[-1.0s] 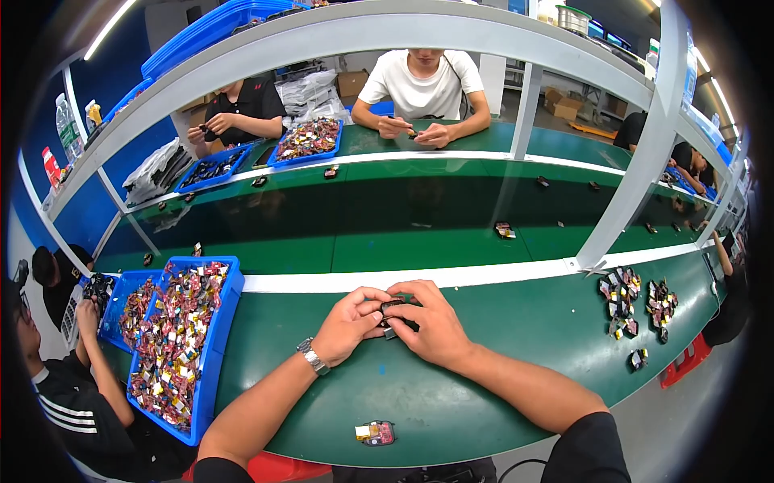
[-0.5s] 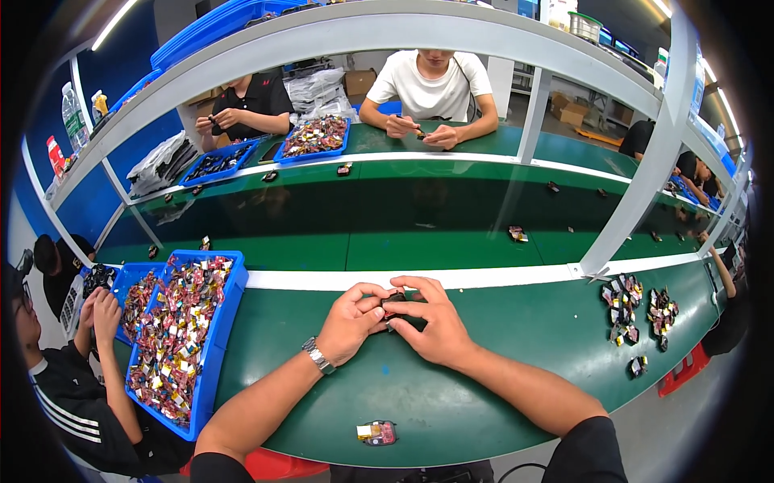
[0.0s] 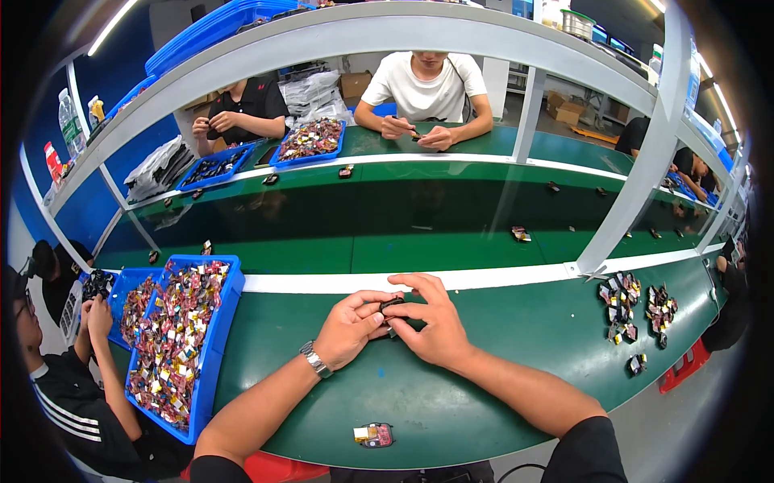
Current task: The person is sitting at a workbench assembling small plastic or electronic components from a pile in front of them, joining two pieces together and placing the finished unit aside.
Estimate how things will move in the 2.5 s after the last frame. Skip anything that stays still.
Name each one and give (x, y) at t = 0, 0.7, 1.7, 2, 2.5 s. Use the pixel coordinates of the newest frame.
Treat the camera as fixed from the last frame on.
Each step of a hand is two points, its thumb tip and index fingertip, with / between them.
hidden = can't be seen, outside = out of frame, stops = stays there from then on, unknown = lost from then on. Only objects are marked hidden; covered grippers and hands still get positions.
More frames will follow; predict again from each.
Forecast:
right hand: (396, 319)/(391, 310) (394, 320)/(387, 307) (399, 313)/(394, 305) (399, 312)/(393, 303) (401, 294)/(398, 284)

